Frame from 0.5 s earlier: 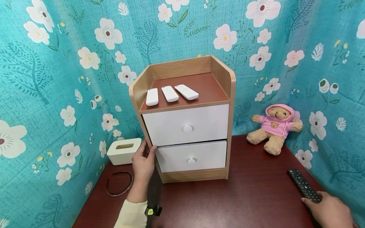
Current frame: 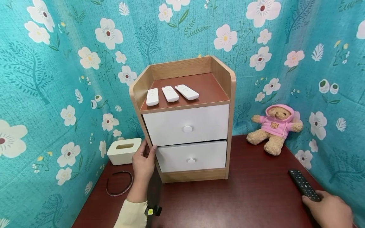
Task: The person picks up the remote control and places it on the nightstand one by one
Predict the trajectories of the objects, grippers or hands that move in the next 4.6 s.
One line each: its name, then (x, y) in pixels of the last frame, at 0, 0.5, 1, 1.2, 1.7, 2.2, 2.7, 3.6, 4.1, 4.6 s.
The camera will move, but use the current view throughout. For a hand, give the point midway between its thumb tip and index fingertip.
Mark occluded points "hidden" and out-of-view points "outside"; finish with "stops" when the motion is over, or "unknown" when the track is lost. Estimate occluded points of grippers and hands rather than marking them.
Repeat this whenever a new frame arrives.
black remote control: (306, 187) (293, 177) (279, 153) (273, 139) (243, 101) (216, 77) (203, 74) (204, 84) (203, 86) (203, 87)
right hand: (317, 201) (303, 188) (287, 161) (282, 147) (252, 111) (224, 85) (211, 82) (210, 88) (210, 90) (211, 94)

